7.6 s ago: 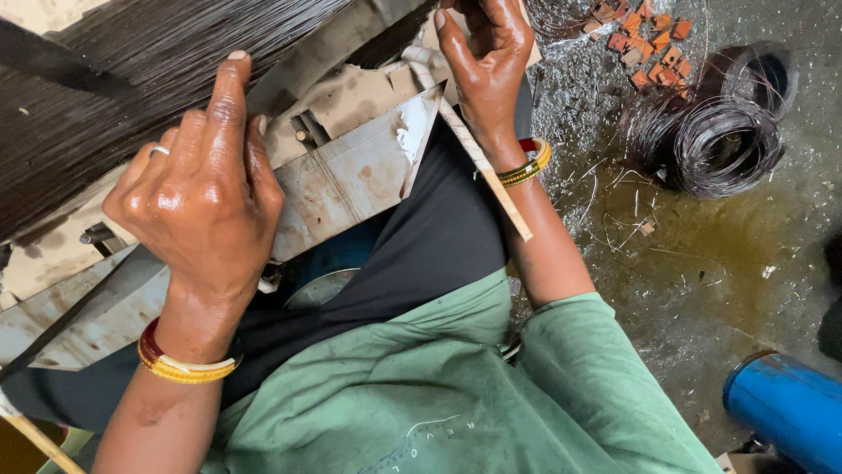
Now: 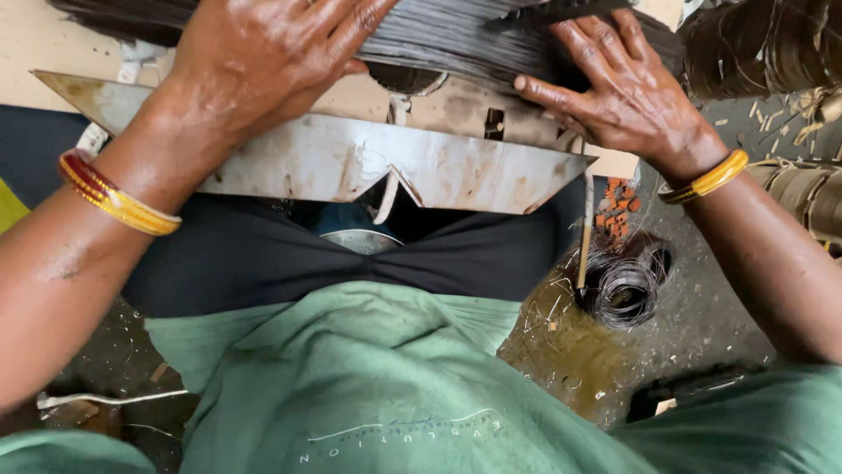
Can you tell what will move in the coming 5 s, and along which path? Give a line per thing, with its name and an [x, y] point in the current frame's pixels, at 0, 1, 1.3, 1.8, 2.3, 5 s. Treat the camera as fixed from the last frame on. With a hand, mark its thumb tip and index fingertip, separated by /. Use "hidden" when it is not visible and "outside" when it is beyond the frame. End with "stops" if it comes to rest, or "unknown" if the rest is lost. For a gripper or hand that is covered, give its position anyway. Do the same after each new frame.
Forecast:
left hand: [360, 62]/outside [321, 61]/[381, 29] [357, 201]/[367, 108] [353, 182]/[349, 108] [350, 193]/[362, 125] unknown
right hand: [553, 115]/[517, 80] [506, 85]/[462, 69] [409, 187]/[442, 121] [391, 194]/[422, 120] [406, 198]/[443, 140] [462, 80]/[515, 59]

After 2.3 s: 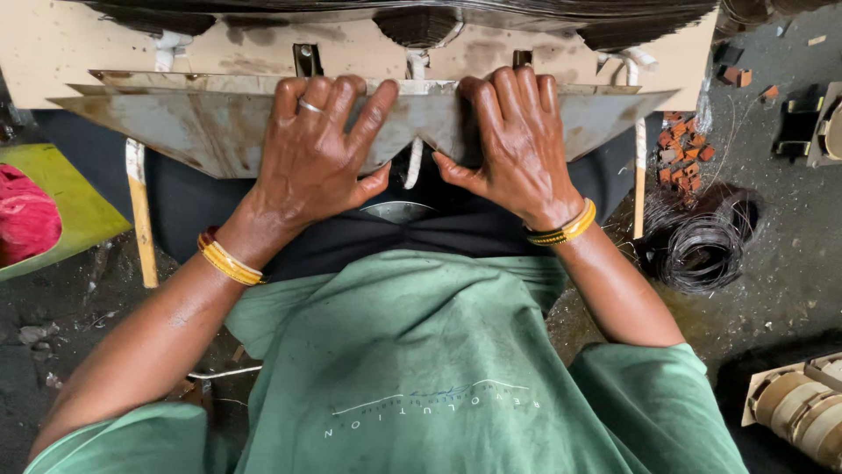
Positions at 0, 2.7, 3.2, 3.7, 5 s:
knife with black taped handle: hidden hidden hidden [681, 90] [510, 87]
right hand: [439, 157]/[472, 88] [489, 24]/outside unknown

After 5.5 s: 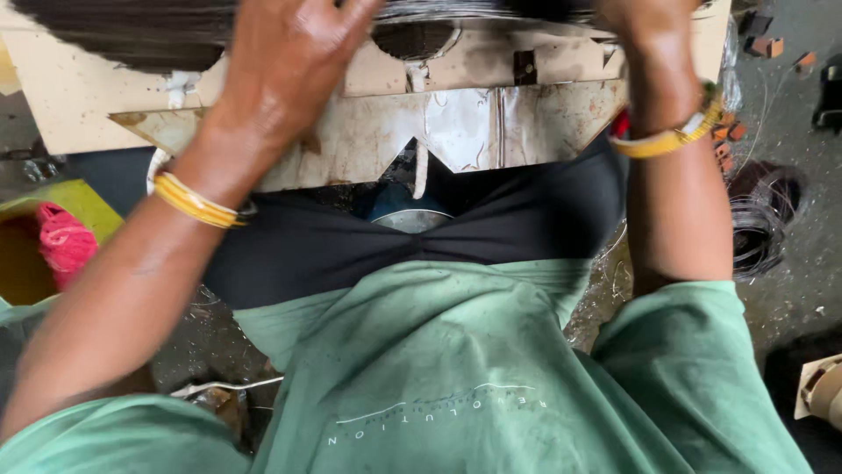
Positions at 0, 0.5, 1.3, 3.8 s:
left hand: [357, 23]/[354, 11] [273, 38]/outside [315, 37]/[371, 8] [373, 31]/[399, 5]

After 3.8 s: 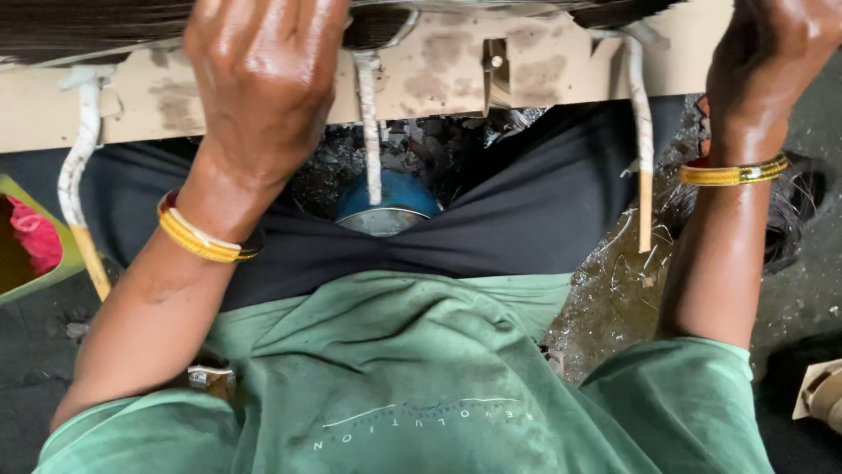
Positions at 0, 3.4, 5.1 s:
left hand: [306, 27]/outside [291, 48]/outside [351, 129]/[378, 120]
right hand: [750, 6]/outside [555, 35]/[496, 1] [699, 81]/[737, 79]

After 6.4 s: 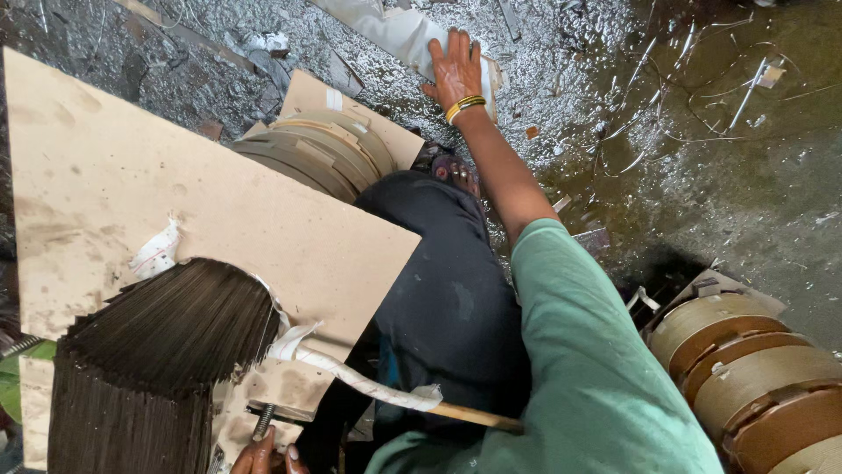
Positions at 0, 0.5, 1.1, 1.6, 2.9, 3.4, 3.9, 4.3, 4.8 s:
grey stack of notched steel sheets: [388, 29] [381, 24] [360, 9] [393, 49] outside outside outside outside outside
left hand: [288, 433]/[269, 417] [297, 435]/[276, 418] [299, 423]/[283, 408] [359, 453]/[344, 443] [296, 443]/[280, 409] outside outside outside outside
right hand: [418, 81]/[423, 17] [420, 83]/[420, 21] [423, 83]/outside [452, 102]/outside [382, 447]/outside [374, 414]/[263, 424] outside outside outside

